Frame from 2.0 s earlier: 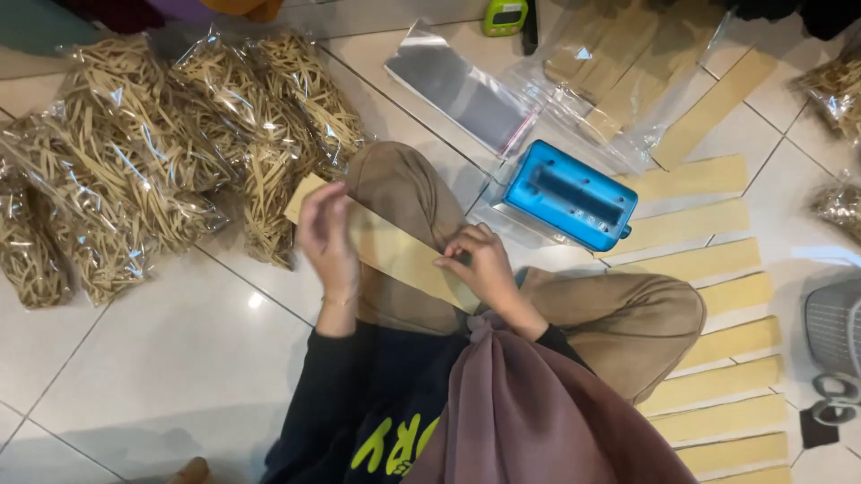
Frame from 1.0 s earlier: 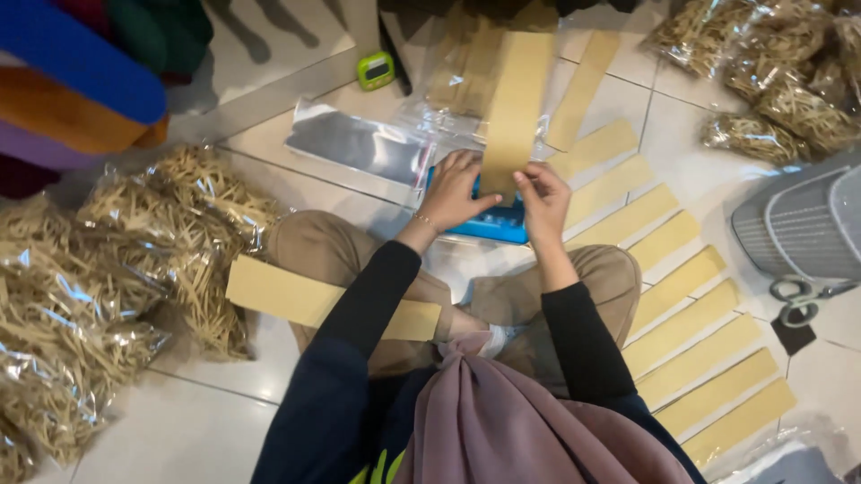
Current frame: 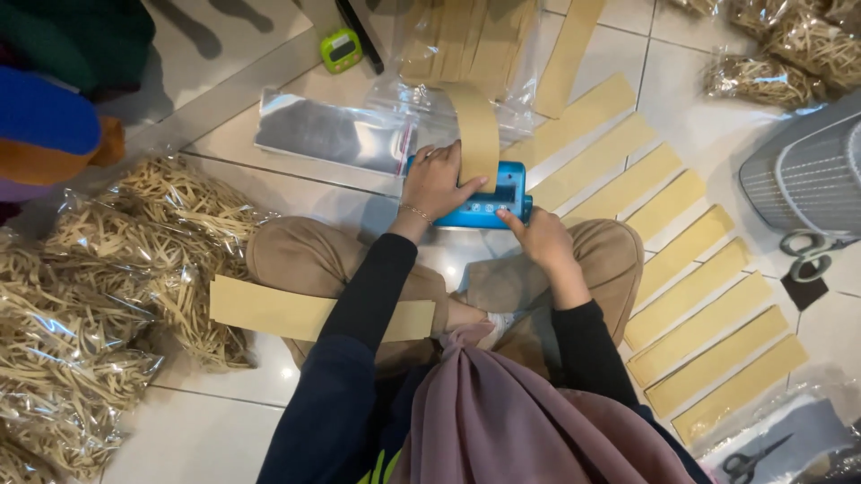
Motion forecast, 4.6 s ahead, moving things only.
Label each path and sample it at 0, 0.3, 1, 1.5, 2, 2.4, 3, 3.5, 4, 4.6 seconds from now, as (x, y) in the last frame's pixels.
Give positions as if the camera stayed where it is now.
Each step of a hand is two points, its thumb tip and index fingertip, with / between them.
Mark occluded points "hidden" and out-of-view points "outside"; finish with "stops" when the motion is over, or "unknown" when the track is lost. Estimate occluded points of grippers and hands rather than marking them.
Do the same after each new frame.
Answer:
tan paper strip: (474, 114) (472, 122) (468, 135) (456, 135) (445, 134) (467, 163) (442, 133) (442, 129) (444, 137) (441, 148)
left hand: (481, 180)/(458, 146) (486, 182)/(458, 140) (486, 168)/(450, 112) (490, 174)/(462, 164) (488, 167)/(454, 167) (494, 171)/(455, 155) (492, 227)/(494, 163) (492, 227)/(493, 165) (496, 222)/(496, 163) (493, 220)/(492, 160)
right hand: (496, 210)/(523, 225) (515, 252)/(533, 216) (526, 230)/(525, 229) (549, 227)/(547, 212) (524, 231)/(525, 222) (556, 207)/(556, 199) (524, 230)/(519, 222) (545, 147)/(547, 147) (552, 219)/(549, 197) (528, 231)/(519, 218)

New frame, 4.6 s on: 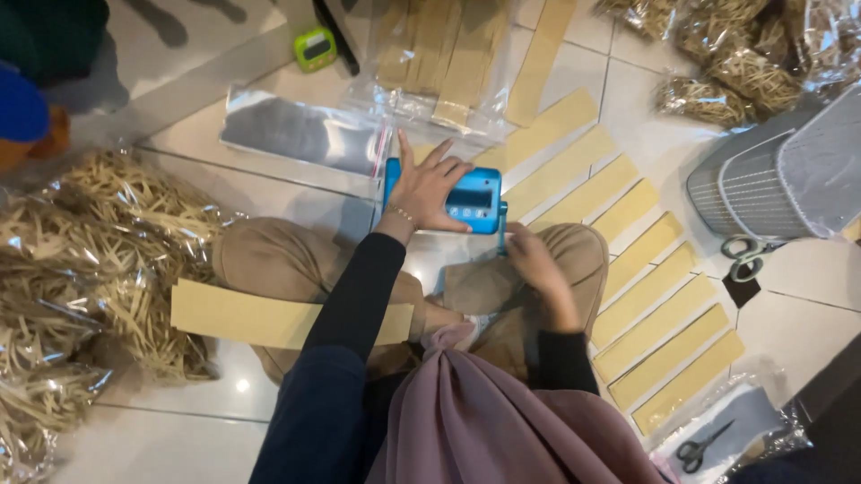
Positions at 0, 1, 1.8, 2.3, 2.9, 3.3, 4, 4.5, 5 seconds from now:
blue hand-crank paper shredder: (444, 196) (444, 195) (450, 196) (443, 215) (441, 200) stops
tan paper strip: hidden hidden hidden (262, 286) (461, 113) (468, 120) (448, 138) (444, 132) (434, 137)
left hand: (473, 227)/(472, 168) (473, 227)/(475, 169) (496, 200)/(483, 145) (397, 204)/(401, 155) (443, 235)/(420, 154) (426, 244)/(413, 167) (456, 193)/(430, 152) (456, 201)/(444, 166) (456, 187)/(437, 168)
right hand: (504, 238)/(495, 226) (531, 178)/(533, 164) (489, 247)/(488, 243) (364, 301)/(370, 305) (479, 176)/(480, 169) (475, 175)/(475, 169) (485, 242)/(500, 213) (515, 236)/(514, 215) (501, 222)/(498, 215)

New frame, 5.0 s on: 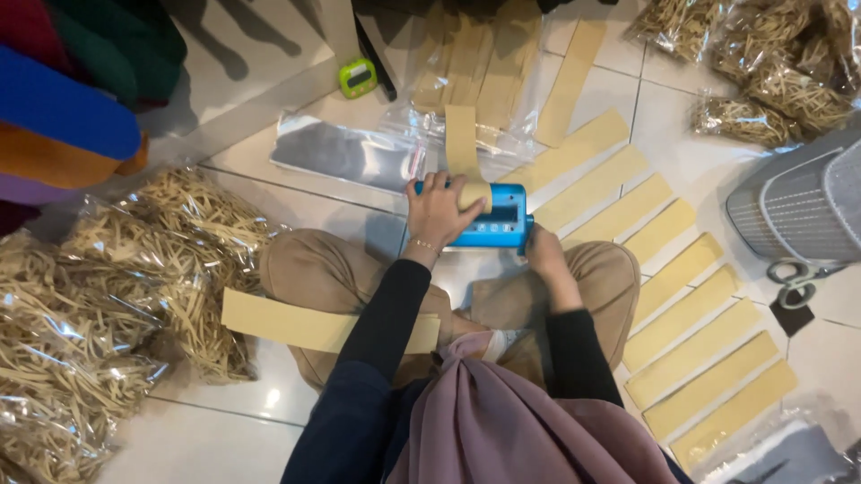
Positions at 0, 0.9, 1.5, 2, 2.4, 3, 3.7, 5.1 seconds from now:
tan paper strip: (463, 153) (447, 161) (451, 162) (430, 162) (431, 150) (443, 154) hidden hidden
left hand: (483, 201)/(465, 183) (483, 202)/(462, 180) (503, 229)/(477, 179) (495, 238)/(479, 182) stops
right hand: (528, 237)/(526, 231) (522, 235)/(520, 216) (554, 176)/(553, 167) (532, 257)/(528, 238) (552, 170)/(557, 164) (563, 207)/(578, 173) (551, 241)/(554, 205) (526, 204)/(516, 204)

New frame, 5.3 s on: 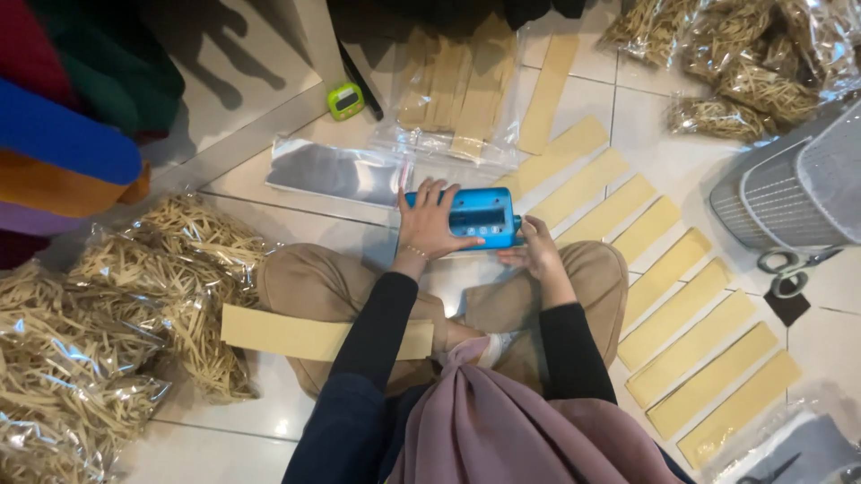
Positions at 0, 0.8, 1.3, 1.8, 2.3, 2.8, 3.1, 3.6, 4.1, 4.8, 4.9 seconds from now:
tan paper strip: hidden hidden hidden (333, 335) (518, 139) (493, 135) (457, 152) (458, 160) (469, 163) stops
left hand: (482, 238)/(458, 188) (414, 218)/(385, 193) (368, 250)/(342, 222) (281, 311)/(262, 295) (456, 231)/(437, 191) (468, 214)/(460, 201) (467, 214)/(456, 198) (468, 218)/(461, 182) (490, 245)/(473, 179) (480, 254)/(479, 191) (482, 255)/(479, 191)
right hand: (521, 227)/(525, 218) (495, 228)/(498, 231) (476, 269)/(482, 259) (395, 328)/(408, 330) (484, 204)/(493, 203) (477, 205)/(485, 187) (492, 275)/(509, 225) (518, 259)/(524, 262) (499, 228)/(496, 216) (530, 222)/(523, 209) (520, 188)/(523, 175)

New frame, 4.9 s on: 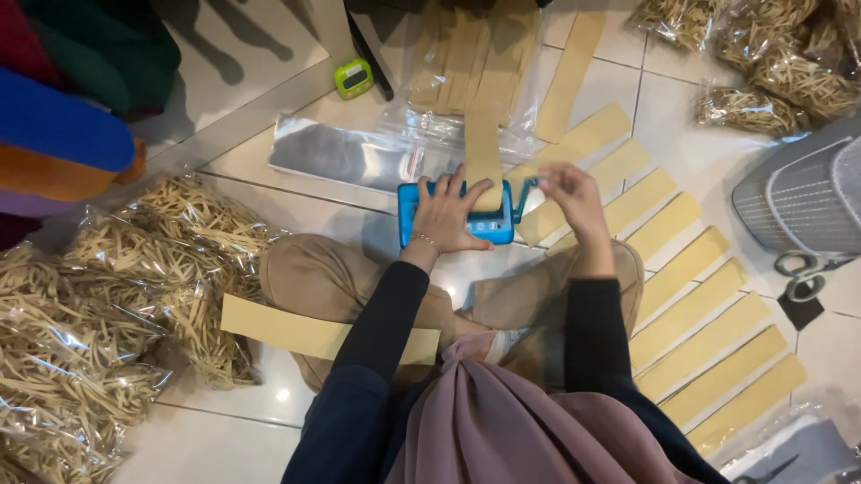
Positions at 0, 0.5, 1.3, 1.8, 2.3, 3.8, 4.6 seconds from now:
tan paper strip: (483, 157) (484, 170) (497, 152) (494, 161) (485, 175) hidden hidden
left hand: (490, 249)/(490, 182) (492, 245)/(487, 166) (497, 245)/(483, 156) (495, 246)/(480, 158) (492, 246)/(485, 160) (496, 242)/(481, 156) (505, 225)/(467, 143)
right hand: (534, 181)/(538, 167) (524, 248)/(525, 260) (521, 244)/(516, 245) (528, 168)/(523, 167) (540, 232)/(538, 206) (544, 194)/(546, 178) (555, 230)/(555, 230)

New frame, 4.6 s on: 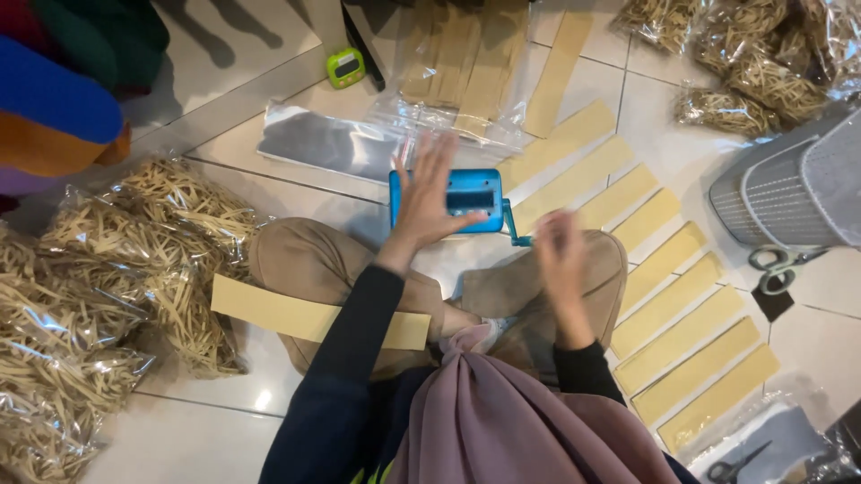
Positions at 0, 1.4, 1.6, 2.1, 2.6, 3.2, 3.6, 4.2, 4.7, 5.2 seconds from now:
tan paper strip: hidden (468, 114) (461, 117) (457, 140) (459, 142) (465, 146) (467, 149) (472, 139) (505, 137) (512, 185)
left hand: (494, 216)/(458, 136) (469, 200)/(447, 158) (464, 199)/(445, 169) (468, 204)/(459, 154) (471, 195)/(456, 160) (473, 191)/(452, 158) (474, 195)/(451, 153) (475, 191)/(448, 148) (479, 203)/(449, 148) (487, 207)/(454, 148)
right hand: (542, 223)/(542, 223) (472, 181)/(471, 173) (492, 188)/(505, 162) (520, 233)/(524, 216) (503, 181)/(502, 175) (524, 237)/(520, 224) (507, 163)/(509, 164) (534, 227)/(533, 205) (513, 178)/(508, 185) (538, 210)/(535, 195)

